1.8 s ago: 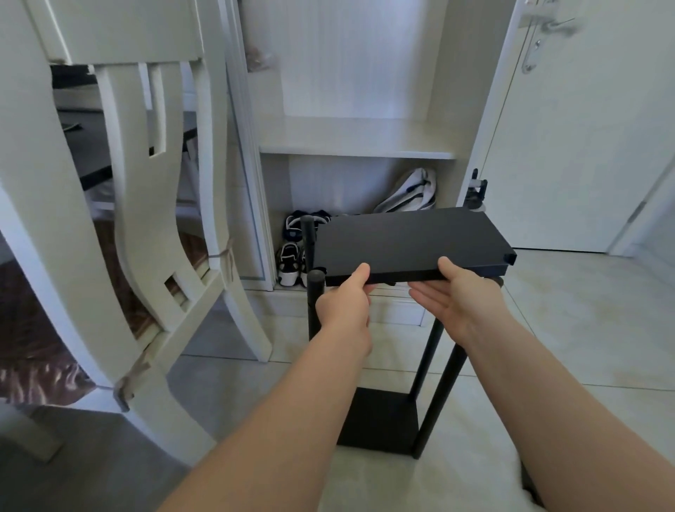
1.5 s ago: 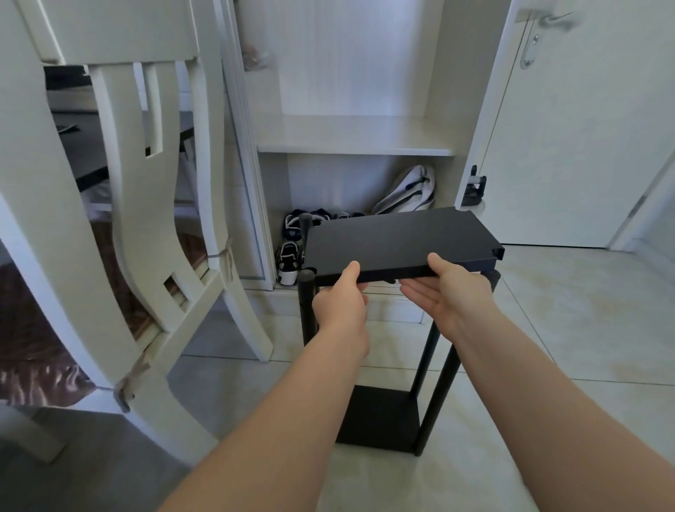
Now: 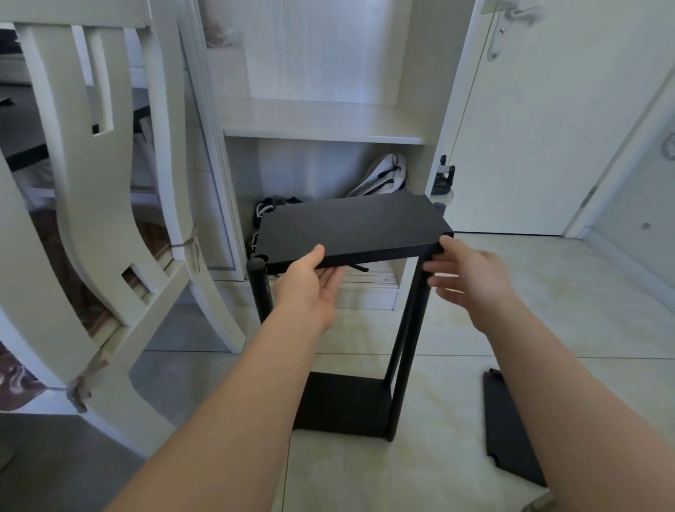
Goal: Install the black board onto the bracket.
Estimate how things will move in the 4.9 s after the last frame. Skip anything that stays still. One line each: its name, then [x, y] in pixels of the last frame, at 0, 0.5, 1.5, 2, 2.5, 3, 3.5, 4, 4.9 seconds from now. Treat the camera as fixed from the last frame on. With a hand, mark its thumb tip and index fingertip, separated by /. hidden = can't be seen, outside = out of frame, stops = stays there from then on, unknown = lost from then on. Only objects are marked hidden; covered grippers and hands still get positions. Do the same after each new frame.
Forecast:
black shelf board: [351, 228] [351, 229] [358, 261] [366, 270] [360, 273] [363, 277] [368, 274] [369, 273] [371, 285]
black four-post rack frame: [343, 348] [355, 346] [359, 352] [356, 357] [356, 358] [355, 360] [358, 360] [361, 360] [358, 365]
left hand: [330, 251]/[326, 253] [329, 250]/[324, 251] [336, 277]/[329, 276] [341, 289]/[336, 288] [339, 295]/[332, 296] [337, 298]/[329, 296] [345, 294]/[338, 293] [347, 295]/[341, 294] [351, 308]/[351, 324]
right hand: [440, 238]/[430, 259] [431, 267]/[432, 257] [465, 285]/[461, 277] [467, 285]/[464, 280] [463, 285]/[461, 278] [464, 287]/[460, 281] [472, 301]/[467, 293] [463, 295]/[466, 300] [396, 306]/[392, 312]

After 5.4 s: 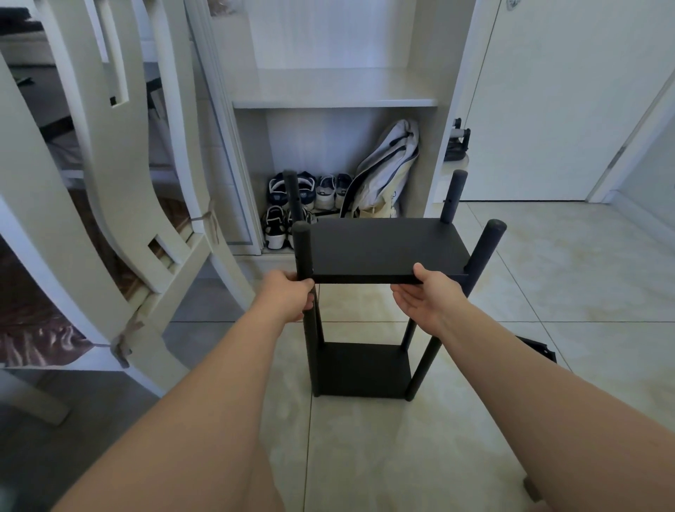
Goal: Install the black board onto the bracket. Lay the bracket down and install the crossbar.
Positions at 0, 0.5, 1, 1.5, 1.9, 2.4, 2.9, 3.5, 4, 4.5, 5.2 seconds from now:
black shelf board: [385, 248] [383, 251] [379, 264] [376, 295] [374, 301] [373, 301] [378, 298] [365, 291] [383, 302] [386, 328] [400, 326]
black four-post rack frame: [371, 320] [373, 320] [369, 312] [369, 312] [369, 312] [368, 309] [373, 308] [382, 284] [390, 295] [397, 314] [386, 324]
left hand: [309, 281]/[308, 278] [324, 285]/[319, 293] [353, 284]/[355, 293] [354, 315]/[354, 323] [355, 320]/[356, 329] [334, 305]/[311, 297] [322, 298]/[315, 295] [336, 264]/[341, 261] [389, 278]/[383, 252] [399, 307]/[399, 279] [409, 317]/[398, 325]
right hand: [408, 270]/[404, 275] [406, 273]/[402, 278] [401, 285]/[396, 290] [393, 317]/[390, 321] [392, 322]/[389, 325] [391, 322]/[390, 326] [392, 319]/[388, 324] [413, 293]/[412, 279] [457, 295]/[452, 261] [451, 310]/[448, 301] [458, 339]/[452, 331]

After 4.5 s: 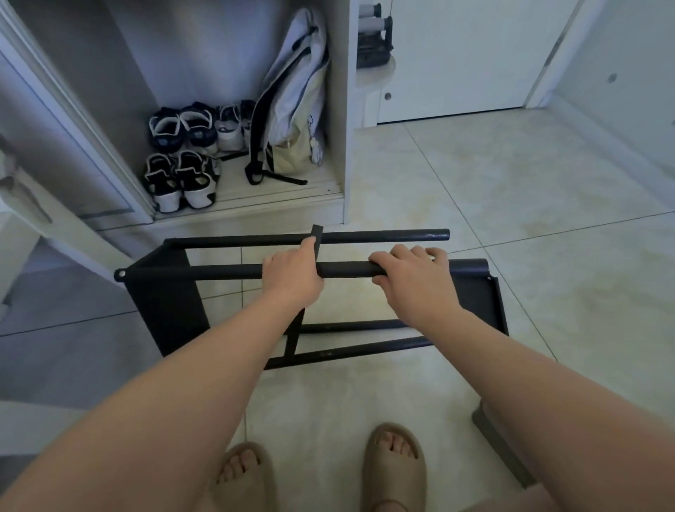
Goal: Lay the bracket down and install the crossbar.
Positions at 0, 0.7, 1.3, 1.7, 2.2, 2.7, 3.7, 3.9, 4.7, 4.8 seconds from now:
black shelf board: [302, 301] [324, 293] [317, 300] [316, 301] [315, 305] [306, 303] [300, 309] [303, 319] [296, 304] [299, 304]
black four-post rack frame: [306, 287] [301, 298] [292, 306] [292, 307] [289, 313] [289, 311] [283, 314] [286, 322] [281, 307] [283, 307]
left hand: [315, 272]/[311, 235] [331, 281]/[321, 291] [321, 291]/[312, 299] [319, 296]/[312, 302] [320, 311]/[313, 314] [310, 309]/[306, 311] [299, 304]/[298, 308] [304, 320]/[303, 323] [298, 297]/[292, 304] [301, 296]/[295, 304]
right hand: [375, 269]/[372, 256] [391, 298]/[384, 288] [386, 313]/[385, 312] [385, 317]/[381, 315] [386, 330]/[383, 328] [384, 330]/[381, 326] [381, 322]/[379, 321] [384, 342]/[380, 332] [368, 310]/[368, 315] [368, 309]/[368, 314]

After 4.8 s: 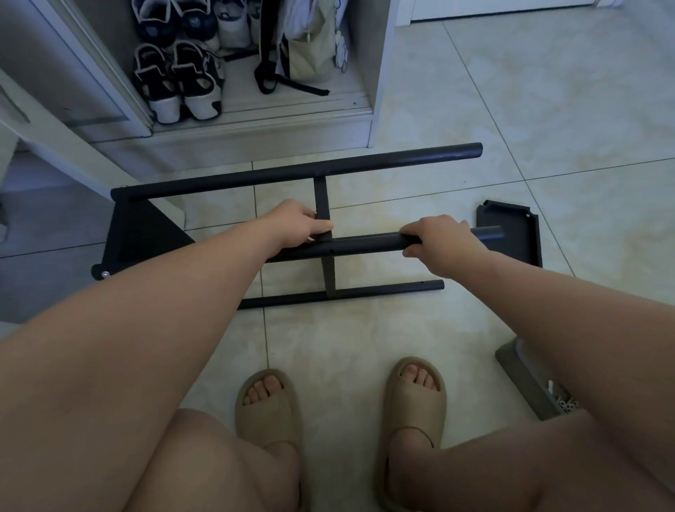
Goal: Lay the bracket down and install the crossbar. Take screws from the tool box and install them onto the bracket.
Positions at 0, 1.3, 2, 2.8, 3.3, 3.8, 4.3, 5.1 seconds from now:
translucent gray tool box: [543, 380] [543, 380] [543, 380] [543, 380] [543, 380] [563, 389] [533, 360] [528, 354]
left hand: [333, 224]/[325, 233] [337, 221]/[326, 232] [303, 184]/[304, 157] [317, 181]/[309, 151] [500, 292]/[504, 252] [540, 335]/[524, 324] [498, 324]/[496, 326] [496, 326]/[477, 321]
right hand: [411, 242]/[410, 247] [410, 237]/[410, 242] [410, 234]/[414, 241] [408, 237]/[411, 201] [566, 291]/[579, 245] [562, 365]/[555, 357] [546, 366]/[544, 359] [557, 344]/[557, 344]

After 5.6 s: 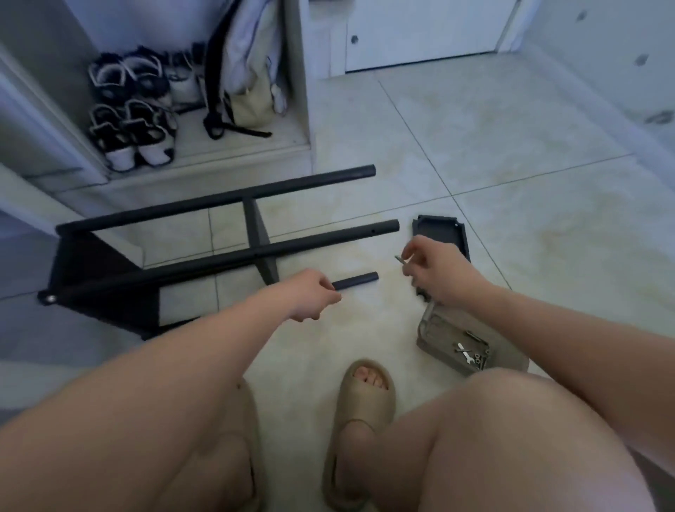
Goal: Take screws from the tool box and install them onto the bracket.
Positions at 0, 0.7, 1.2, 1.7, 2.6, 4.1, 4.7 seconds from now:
silver screw: [401, 260] [258, 247] [253, 252] stops
left hand: [339, 293]/[335, 298] [214, 238]/[215, 247] [238, 228]/[231, 253] [255, 237]/[247, 261] [252, 235]/[246, 252] [433, 315]/[440, 285] [429, 316]/[423, 317]
right hand: [408, 265]/[405, 263] [266, 250]/[262, 249] [266, 252]/[262, 252] [257, 260]/[258, 260] [259, 253]/[260, 255] [470, 321]/[466, 294] [482, 349]/[471, 332]

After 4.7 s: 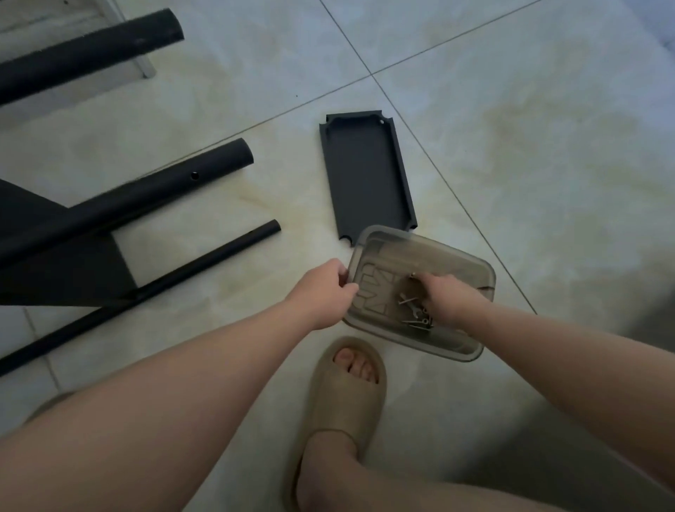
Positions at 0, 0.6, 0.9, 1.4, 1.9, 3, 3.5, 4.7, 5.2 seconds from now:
translucent gray tool box: [419, 292] [419, 293] [418, 290] [420, 289] [386, 300] stops
small silver nut: [412, 276] [412, 276] [406, 273] [393, 259] [368, 233] hidden hidden hidden hidden
left hand: [354, 282]/[346, 284] [358, 283]/[345, 290] [356, 284]/[343, 291] [358, 286]/[347, 289] [288, 223]/[308, 246] outside outside outside outside/[2, 286]
right hand: [431, 300]/[416, 277] [425, 290]/[414, 284] [412, 279]/[407, 273] [405, 274]/[406, 273] [370, 234]/[372, 235] outside outside outside outside

